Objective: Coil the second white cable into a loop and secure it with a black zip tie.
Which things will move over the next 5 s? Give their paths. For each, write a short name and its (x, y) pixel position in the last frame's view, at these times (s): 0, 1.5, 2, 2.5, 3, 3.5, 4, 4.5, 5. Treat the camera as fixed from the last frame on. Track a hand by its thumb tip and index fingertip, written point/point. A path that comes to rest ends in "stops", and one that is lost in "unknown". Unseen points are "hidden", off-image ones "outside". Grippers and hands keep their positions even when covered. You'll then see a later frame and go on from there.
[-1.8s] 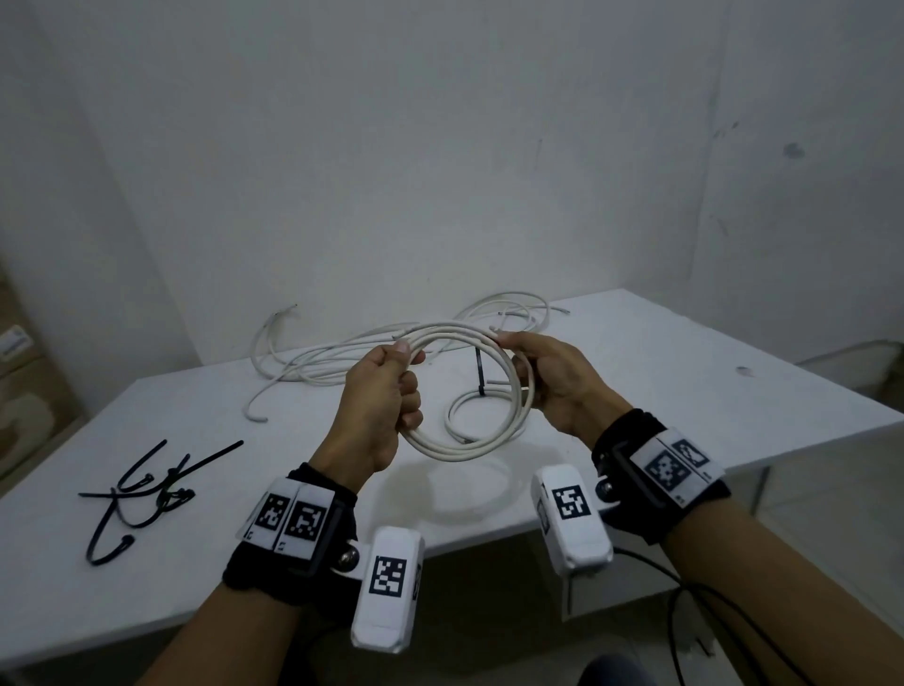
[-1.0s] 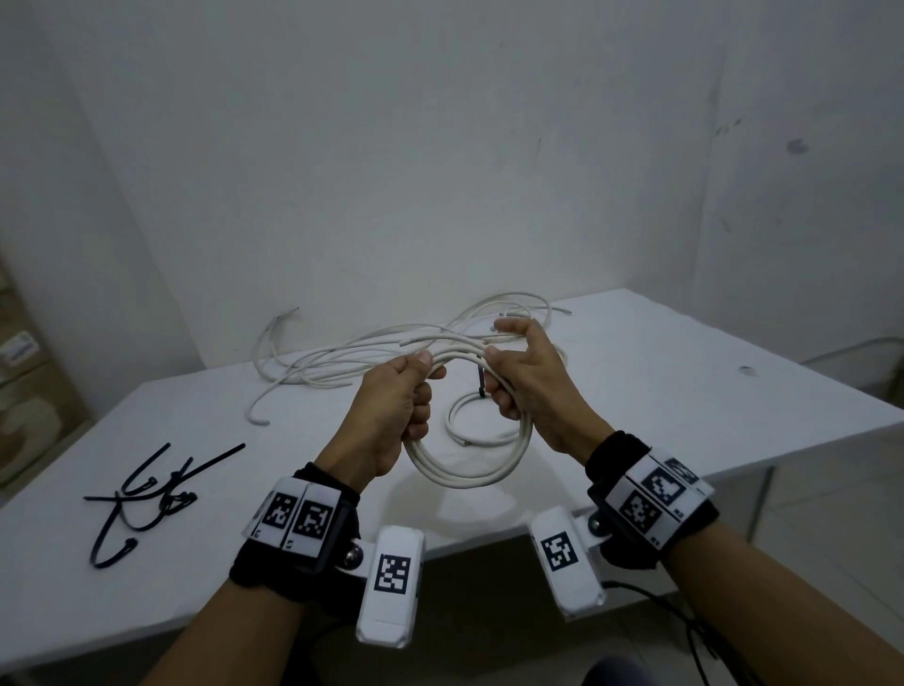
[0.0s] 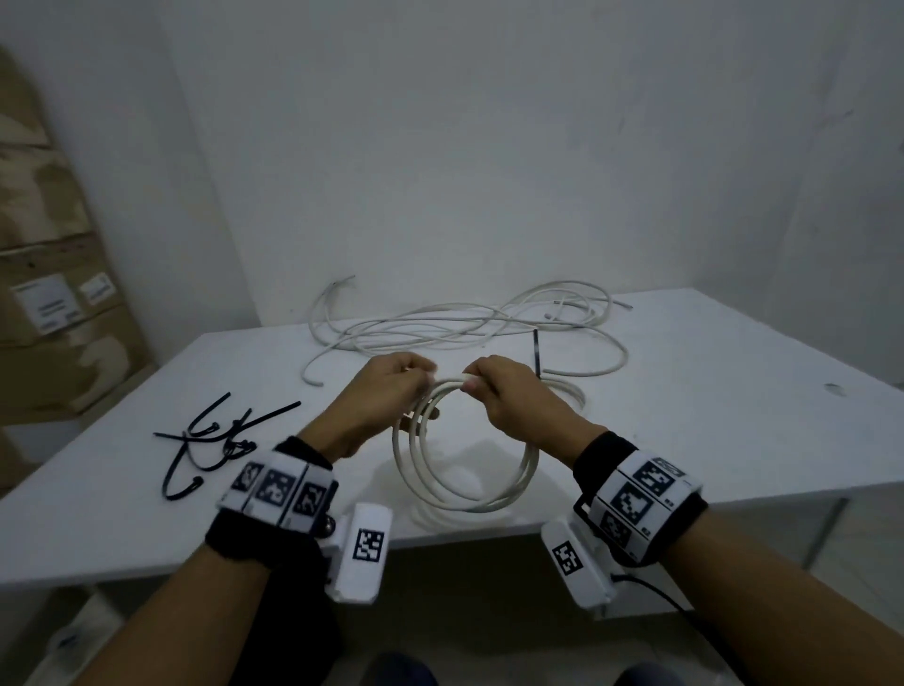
white cable (second coil): (465, 444) (159, 464) (229, 451) (435, 447) (475, 436) (481, 415) (503, 416) (498, 409) (519, 390)
black zip tie: (254, 421) (251, 422) (310, 377) (419, 411) (472, 372) (510, 376) (504, 358) (508, 362) (544, 367)
left hand: (424, 377)/(439, 379) (156, 400)/(145, 407) (229, 389)/(222, 394) (412, 386)/(411, 387) (473, 374)/(461, 377) (468, 342)/(468, 359) (499, 345)/(496, 365) (497, 340)/(496, 342) (518, 348)/(517, 357)
right hand: (463, 375)/(464, 385) (270, 410)/(266, 407) (339, 360)/(337, 369) (423, 376)/(426, 376) (491, 347)/(507, 331) (527, 396)/(520, 412) (525, 379)/(516, 390) (520, 391)/(520, 403) (550, 342)/(535, 331)

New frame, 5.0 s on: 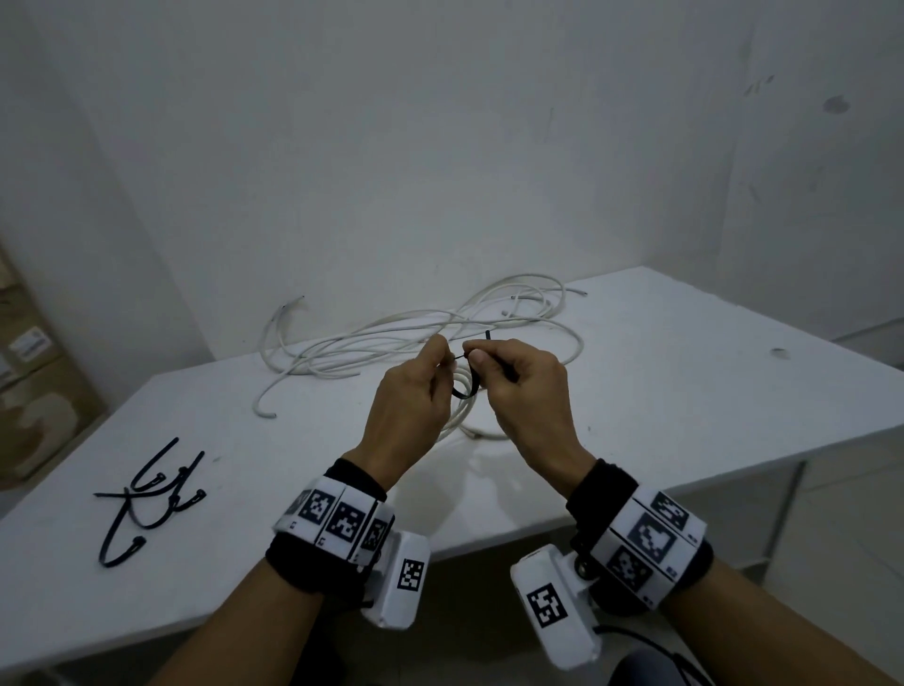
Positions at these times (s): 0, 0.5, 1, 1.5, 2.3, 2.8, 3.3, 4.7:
white cable (second coil): (455, 403) (465, 398) (470, 401) (473, 416) (462, 432) (473, 435) (479, 448) (512, 460)
black zip tie: (470, 379) (476, 381) (478, 381) (476, 381) (473, 380) (489, 385) (487, 390) (486, 342)
left hand: (450, 360)/(448, 370) (455, 363)/(452, 370) (462, 366)/(462, 375) (468, 356)/(465, 375) (458, 361)/(455, 375) (475, 368)/(472, 369) (476, 380)/(473, 396) (482, 363)/(493, 387)
right hand: (478, 351)/(462, 342) (483, 355)/(470, 346) (484, 359)/(464, 356) (484, 349)/(474, 346) (478, 353)/(467, 351) (493, 354)/(487, 357) (481, 357)/(475, 356) (479, 290)/(482, 300)

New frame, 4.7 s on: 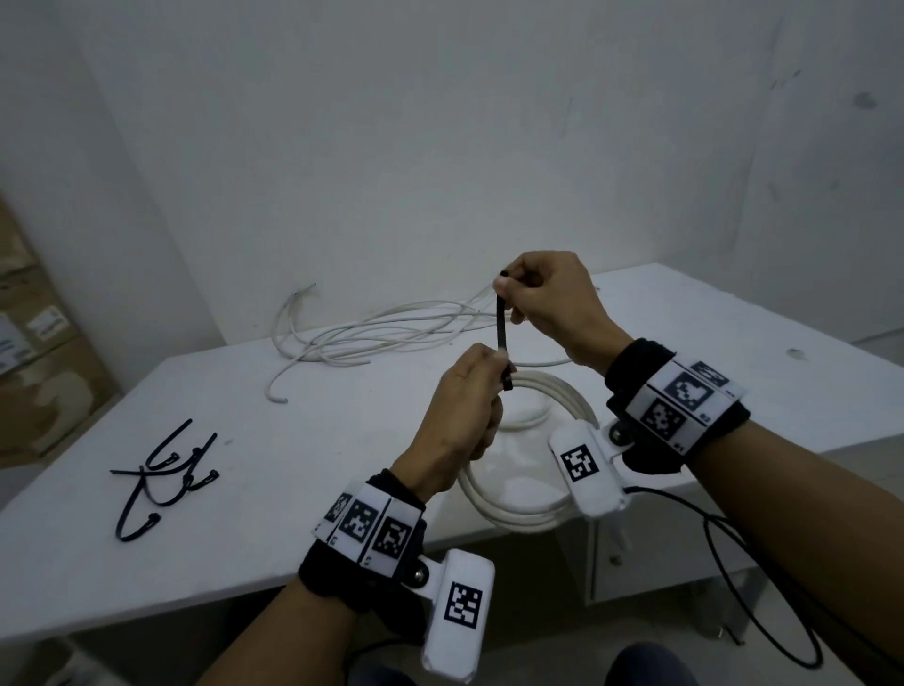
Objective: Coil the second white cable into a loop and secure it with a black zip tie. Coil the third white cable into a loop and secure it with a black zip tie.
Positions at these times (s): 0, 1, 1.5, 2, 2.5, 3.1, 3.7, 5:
white cable (second coil): (525, 450) (488, 408) (508, 389) stops
white cable (third coil): (473, 317) (473, 317) (473, 317) (473, 317) (510, 300) (492, 209) (509, 190) (470, 397)
black zip tie: (501, 332) (449, 309) (473, 333) (471, 343) stops
left hand: (498, 353)/(508, 378) (453, 330)/(456, 349) (472, 372)/(480, 362) (475, 360)/(464, 352) (428, 318)/(434, 325) (442, 279)/(431, 265) (431, 225)/(455, 235) (428, 379)/(451, 385)
right hand: (497, 280)/(499, 290) (523, 377)/(519, 351) (541, 365)/(531, 353) (533, 354)/(536, 352) (563, 322)/(572, 316) (545, 189)/(553, 190) (576, 157)/(592, 164) (466, 307)/(461, 333)

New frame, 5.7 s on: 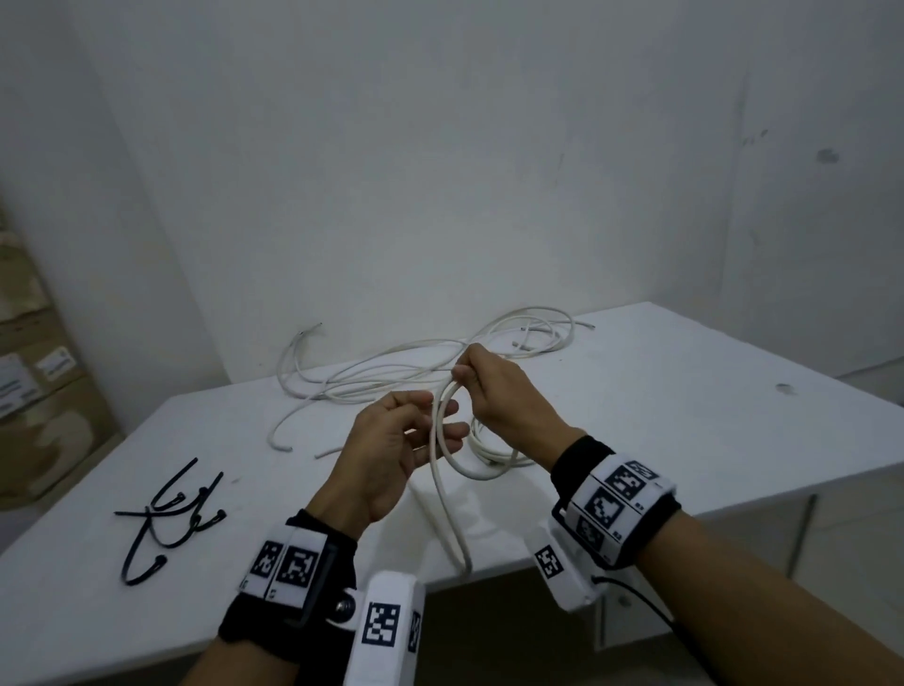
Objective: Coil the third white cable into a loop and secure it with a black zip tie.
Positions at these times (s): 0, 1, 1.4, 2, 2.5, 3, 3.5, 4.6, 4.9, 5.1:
white cable (third coil): (466, 436) (397, 437) (417, 458) (433, 463) (448, 446) (411, 389) (407, 437) (447, 472) (452, 483) (449, 487)
left hand: (425, 421)/(436, 398) (345, 390)/(368, 400) (360, 418)/(384, 427) (397, 423)/(383, 385) (407, 405)/(425, 417) (361, 361)/(383, 360) (359, 401)/(382, 403) (401, 440)/(423, 441) (407, 448)/(427, 450) (406, 446)/(424, 443)
right hand: (453, 362)/(462, 377) (455, 489)/(447, 467) (447, 425)/(428, 409) (450, 417)/(434, 403) (465, 392)/(449, 381) (455, 454)/(453, 478) (452, 457)/(436, 443) (464, 432)/(456, 422) (473, 436)/(462, 440) (475, 462)/(473, 445)

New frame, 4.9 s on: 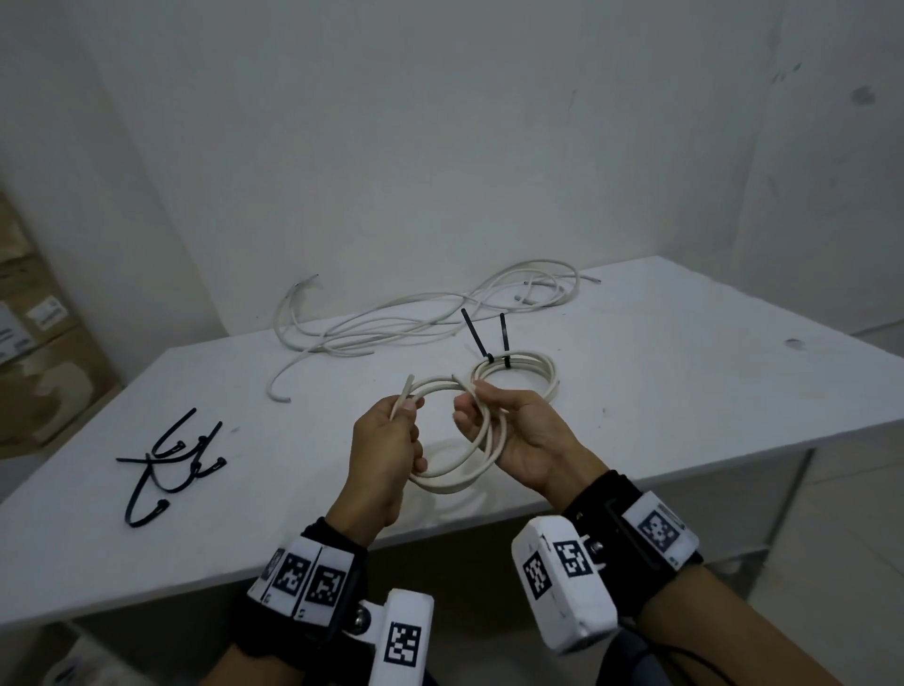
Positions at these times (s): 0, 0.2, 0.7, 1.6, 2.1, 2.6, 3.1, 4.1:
white cable (third coil): (451, 433) (448, 437) (443, 446) (440, 457) (428, 480) (442, 439) (412, 427) (90, 495)
left hand: (405, 398)/(426, 400) (404, 395)/(422, 393) (404, 412)/(408, 412) (415, 420)/(415, 418) (426, 422)/(430, 431) (431, 388)/(434, 391) (368, 376)/(378, 391) (65, 428)/(39, 448)
right hand: (473, 387)/(462, 390) (475, 412)/(473, 395) (471, 429)/(473, 409) (467, 413)/(469, 413) (439, 409)/(440, 370) (455, 379)/(449, 388) (450, 379)/(433, 400) (222, 455)/(212, 451)

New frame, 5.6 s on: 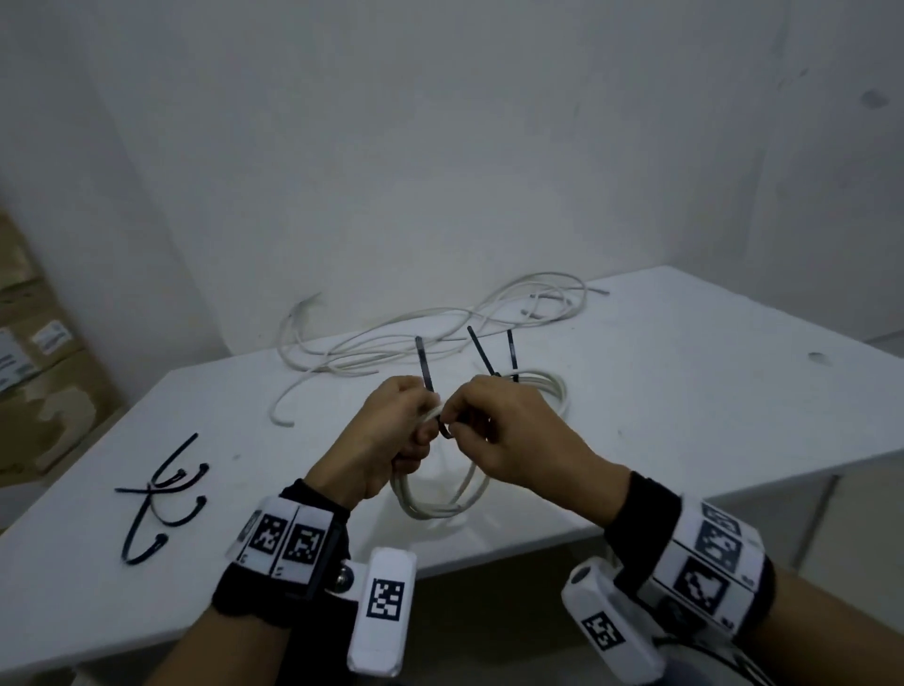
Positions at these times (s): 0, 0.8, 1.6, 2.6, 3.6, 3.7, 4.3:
white cable (third coil): (439, 467) (479, 431) (492, 431) (501, 472) (492, 463) stops
black zip tie: (429, 385) (490, 386) (492, 408) (494, 368) (448, 352) (436, 354) (424, 354)
left hand: (432, 400)/(443, 414) (457, 388)/(487, 365) (477, 404)/(503, 382) (493, 404)/(500, 425) (459, 385)/(469, 400) (451, 379)/(462, 398) (452, 385)/(456, 393)
right hand: (452, 427)/(445, 426) (514, 378)/(512, 361) (503, 402)/(495, 388) (485, 314)/(505, 327) (517, 402)/(512, 406) (511, 399)/(509, 407) (504, 415)/(523, 407)

